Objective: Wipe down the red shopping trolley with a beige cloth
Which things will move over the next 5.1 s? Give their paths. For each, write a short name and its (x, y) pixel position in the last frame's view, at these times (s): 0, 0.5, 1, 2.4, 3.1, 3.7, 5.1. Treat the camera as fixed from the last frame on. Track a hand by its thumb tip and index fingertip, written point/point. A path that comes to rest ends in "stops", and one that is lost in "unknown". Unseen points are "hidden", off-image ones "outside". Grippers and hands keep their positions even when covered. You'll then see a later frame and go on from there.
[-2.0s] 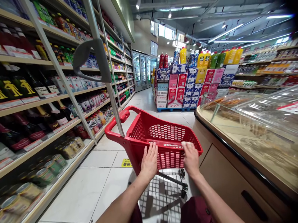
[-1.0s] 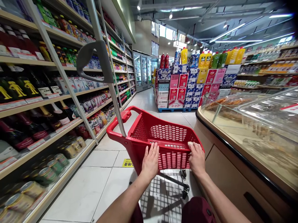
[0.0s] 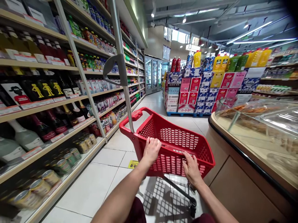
beige cloth: (154, 141) (157, 142) (151, 136) (159, 139) (174, 148) (145, 134) (159, 142)
left hand: (156, 146)/(158, 142) (157, 145)/(161, 141) (153, 141)/(157, 136) (159, 143)/(163, 139) (171, 151)/(176, 147) (146, 138)/(150, 134) (157, 145)/(162, 141)
right hand: (184, 162)/(181, 153) (190, 163)/(186, 153) (199, 165)/(195, 154) (201, 164)/(196, 153) (199, 166)/(195, 155) (200, 164)/(195, 154) (200, 166)/(195, 157)

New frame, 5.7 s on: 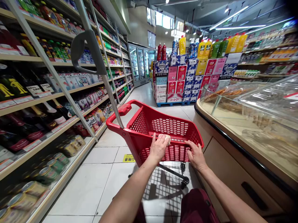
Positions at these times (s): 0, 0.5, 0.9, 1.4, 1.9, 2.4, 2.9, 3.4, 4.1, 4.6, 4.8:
beige cloth: (166, 139) (161, 141) (175, 141) (189, 141) (201, 145) (171, 144) (190, 145) (196, 143) (194, 144) (178, 144) (199, 144)
left hand: (166, 143)/(170, 138) (146, 140)/(147, 134) (151, 139)/(151, 139) (151, 140)/(152, 140) (152, 142)/(153, 142) (153, 142)/(154, 141) (152, 142)/(155, 140) (151, 143)/(155, 140) (151, 144)/(155, 139) stops
right hand: (188, 149)/(184, 141) (168, 145)/(164, 138) (177, 148)/(173, 139) (191, 146)/(188, 139) (206, 150)/(202, 142) (182, 148)/(175, 142) (191, 147)/(185, 140) (198, 147)/(191, 140) (196, 147)/(189, 138) (185, 149)/(180, 141) (194, 147)/(191, 140)

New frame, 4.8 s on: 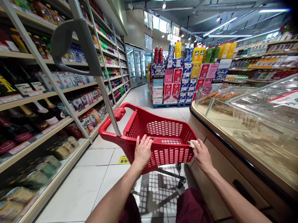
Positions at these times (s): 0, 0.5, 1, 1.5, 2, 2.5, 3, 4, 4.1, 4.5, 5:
beige cloth: (193, 144) (177, 144) (189, 145) (186, 152) (168, 149) (159, 164) (144, 145) (110, 98) (99, 82) (98, 90) (109, 125)
left hand: (148, 147)/(153, 140) (150, 148)/(154, 140) (149, 150)/(153, 141) (147, 149)/(151, 140) (136, 150)/(138, 137) (136, 157)/(140, 142) (109, 148)/(111, 132) (106, 147)/(113, 132) stops
right hand: (189, 147)/(186, 140) (185, 148)/(179, 140) (190, 149)/(185, 141) (190, 161)/(185, 151) (174, 161)/(166, 153) (161, 165)/(153, 160) (151, 158)/(143, 151) (116, 109)/(99, 105) (113, 105)/(95, 100) (111, 111)/(96, 108) (115, 129)/(104, 128)

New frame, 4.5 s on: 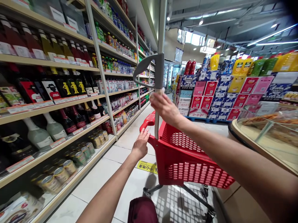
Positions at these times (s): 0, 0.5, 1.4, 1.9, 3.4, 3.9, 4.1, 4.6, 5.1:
red shopping trolley: (185, 152) (186, 153) (189, 151) (189, 150) (186, 147) stops
beige cloth: (155, 97) (155, 126) (154, 127) (184, 149) (215, 160) (241, 169) (205, 157) (222, 160) (217, 156)
left hand: (144, 147)/(150, 134) (144, 146)/(151, 134) (144, 146)/(152, 133) (146, 144)/(151, 132) (173, 156)/(177, 144) (175, 158)/(178, 144) (176, 158)/(179, 145) (176, 158)/(180, 145) (181, 161)/(183, 147)
right hand: (160, 114)/(150, 111) (159, 131)/(150, 128) (160, 134)/(152, 131) (185, 153)/(180, 146) (227, 171)/(218, 160) (231, 169)/(225, 159) (217, 165)/(209, 156) (219, 161)/(213, 153) (217, 160)/(212, 152)

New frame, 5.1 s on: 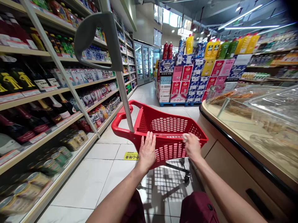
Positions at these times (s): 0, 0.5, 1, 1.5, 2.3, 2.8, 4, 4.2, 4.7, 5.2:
red shopping trolley: (159, 136) (159, 134) (158, 133) (159, 133) (157, 132) (158, 131) (162, 131) (163, 129) (160, 131) (160, 130)
beige cloth: (185, 138) (162, 138) (143, 133) (147, 135) (168, 132) (163, 131) (166, 125) (154, 119) (168, 124) (156, 120)
left hand: (154, 149)/(155, 136) (156, 150)/(157, 136) (124, 141)/(125, 127) (130, 144)/(134, 131) (155, 141)/(160, 133) (158, 130)/(159, 123) (160, 126)/(162, 121) (154, 122)/(156, 117) (167, 124)/(167, 119) (159, 123)/(160, 118)
right hand: (186, 141)/(182, 135) (169, 141)/(163, 134) (148, 137)/(145, 129) (151, 145)/(149, 137) (175, 141)/(168, 133) (171, 136)/(164, 130) (179, 128)/(177, 119) (180, 126)/(178, 118) (180, 129)/(179, 118) (181, 130)/(179, 120)

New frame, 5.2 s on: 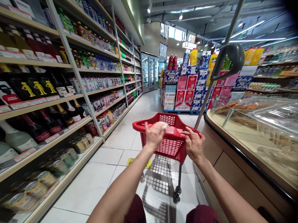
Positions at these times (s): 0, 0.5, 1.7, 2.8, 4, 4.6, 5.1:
beige cloth: (163, 126) (153, 124) (159, 126) (157, 126) (171, 129) (152, 124) (162, 127)
left hand: (166, 129)/(167, 125) (158, 126)/(159, 123) (161, 129)/(162, 124) (160, 128)/(161, 124) (170, 130)/(171, 126) (159, 126)/(160, 123) (160, 130)/(162, 125)
right hand: (187, 137)/(185, 128) (188, 137)/(186, 128) (188, 137)/(185, 130) (185, 138)/(182, 133) stops

